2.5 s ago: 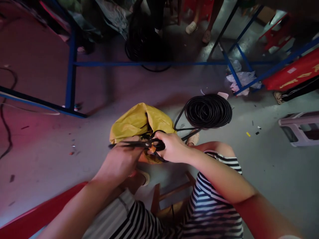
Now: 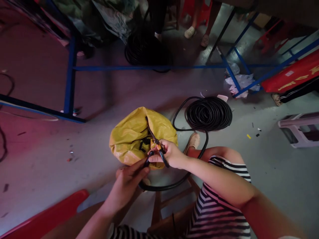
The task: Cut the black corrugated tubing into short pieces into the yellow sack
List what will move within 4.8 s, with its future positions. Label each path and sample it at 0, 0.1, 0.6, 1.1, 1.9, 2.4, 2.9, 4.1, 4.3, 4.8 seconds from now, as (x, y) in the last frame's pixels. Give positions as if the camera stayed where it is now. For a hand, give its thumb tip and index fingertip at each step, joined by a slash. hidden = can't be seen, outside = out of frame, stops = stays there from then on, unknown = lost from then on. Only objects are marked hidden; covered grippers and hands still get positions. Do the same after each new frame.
black-handled scissors with orange trim: (159, 147) (158, 147) (166, 136) (172, 128) (165, 126) (160, 140) (153, 148) (153, 160) (151, 158) (148, 156)
black corrugated tubing: (142, 167) (142, 165) (142, 155) (139, 151) (130, 147) hidden hidden (122, 153) stops
left hand: (147, 166)/(148, 160) (151, 166)/(152, 159) (145, 159)/(143, 163) (134, 157)/(136, 150) (127, 151)/(129, 146) unknown
right hand: (146, 165)/(154, 151) (144, 164)/(154, 151) (153, 145)/(164, 141) (156, 137)/(167, 132) (151, 134)/(161, 131) (151, 146)/(153, 149) (143, 158)/(150, 159) (140, 170)/(147, 167) (137, 168)/(148, 166) (134, 165)/(146, 164)

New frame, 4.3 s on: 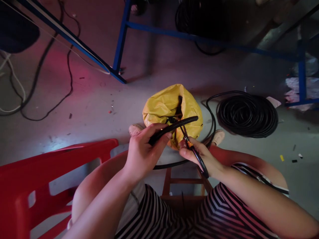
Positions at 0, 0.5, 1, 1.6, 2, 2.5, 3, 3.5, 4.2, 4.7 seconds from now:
black-handled scissors with orange trim: (190, 145) (190, 143) (187, 143) (185, 140) (183, 139) (181, 139) (186, 137) stops
left hand: (169, 134)/(168, 129) (170, 134)/(168, 129) (168, 135)/(167, 130) (168, 134)/(167, 130) (168, 135)/(168, 130) (166, 135)/(166, 132) (162, 135)/(161, 131) (164, 136)/(163, 132) stops
right hand: (178, 151)/(183, 151) (177, 148)/(182, 149) (176, 146)/(179, 149) (174, 145)/(180, 148) (174, 142)/(176, 148) (174, 143)/(176, 149) (177, 140)/(178, 143) (180, 138)/(179, 147) (181, 137)/(180, 147) (179, 138)/(182, 149)

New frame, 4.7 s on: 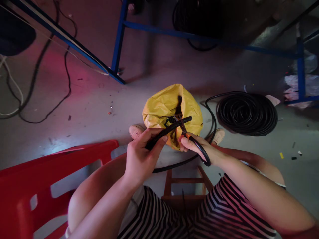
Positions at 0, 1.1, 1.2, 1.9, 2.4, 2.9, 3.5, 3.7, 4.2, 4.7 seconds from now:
black-handled scissors with orange trim: (187, 135) (186, 135) (186, 135) (180, 140) (179, 138) (179, 145) (181, 146) stops
black corrugated tubing: (167, 131) (167, 129) (167, 129) (161, 131) (155, 133) (160, 133) (166, 135) (167, 135) (166, 135) (168, 138)
left hand: (167, 137)/(165, 132) (165, 136)/(164, 132) (164, 136)/(163, 131) (160, 135)/(160, 137) (157, 136)/(156, 137) (161, 135)/(160, 135) (170, 137)/(167, 138) (171, 136)/(168, 137) (171, 136)/(168, 136) (173, 139)/(171, 142)
right hand: (180, 139)/(183, 149) (181, 138)/(184, 150) (180, 138)/(185, 150) (173, 143)/(180, 152) (172, 140)/(178, 150) (170, 150)/(175, 154) (172, 150)/(173, 151) (172, 150)/(172, 150) (171, 151)/(176, 152) (171, 151)/(175, 153)

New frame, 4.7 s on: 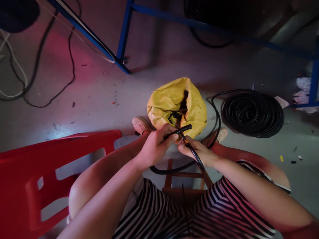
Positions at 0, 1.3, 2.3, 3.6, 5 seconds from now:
black-handled scissors with orange trim: (186, 142) (188, 130) (191, 132) (190, 132) (186, 139)
black corrugated tubing: (174, 132) (173, 139) (170, 121) (173, 124) (173, 131)
left hand: (179, 134)/(176, 137) (175, 143)/(176, 136) (168, 126)/(164, 135) (172, 129)/(165, 138) (177, 134)/(178, 133)
right hand: (177, 146)/(179, 148) (175, 139)/(180, 143) (185, 134)/(183, 137) (181, 136)/(182, 138) (176, 143)/(180, 145)

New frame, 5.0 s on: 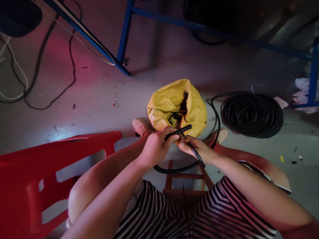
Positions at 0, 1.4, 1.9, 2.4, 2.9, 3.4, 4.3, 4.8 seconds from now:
black-handled scissors with orange trim: (187, 141) (182, 141) (182, 142) (182, 142) (190, 131) (201, 122) (191, 135) (192, 135)
black corrugated tubing: (174, 133) (170, 133) (169, 134) (168, 134) (176, 143) (175, 126) stops
left hand: (177, 135)/(179, 135) (173, 135)/(170, 140) (173, 135)/(169, 141) (174, 134)/(170, 140) (182, 146)/(180, 145) (173, 133)/(173, 137) (172, 131)/(171, 136) (172, 130)/(171, 136)
right hand: (177, 145)/(180, 147) (173, 146)/(183, 151) (172, 148)/(183, 151) (172, 148)/(184, 151) (179, 144)/(186, 142) (196, 123)/(193, 131) (186, 141)/(184, 139) (183, 142)/(186, 140)

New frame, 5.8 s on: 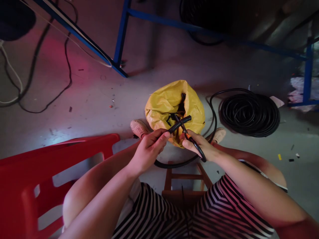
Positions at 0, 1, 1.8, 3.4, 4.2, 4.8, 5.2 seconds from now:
black-handled scissors with orange trim: (188, 136) (183, 139) (182, 144) hidden (185, 136) (191, 129) (215, 111)
black corrugated tubing: (172, 129) (165, 131) (171, 134) (173, 133) (172, 136) (176, 142) (180, 126)
left hand: (171, 132)/(167, 142) (166, 129)/(162, 138) (171, 135)/(164, 141) (173, 133)/(168, 141) (174, 137)/(170, 140) (186, 148)/(183, 145) (176, 131)/(176, 138)
right hand: (180, 142)/(182, 142) (177, 142)/(185, 149) (173, 150)/(173, 146) unknown

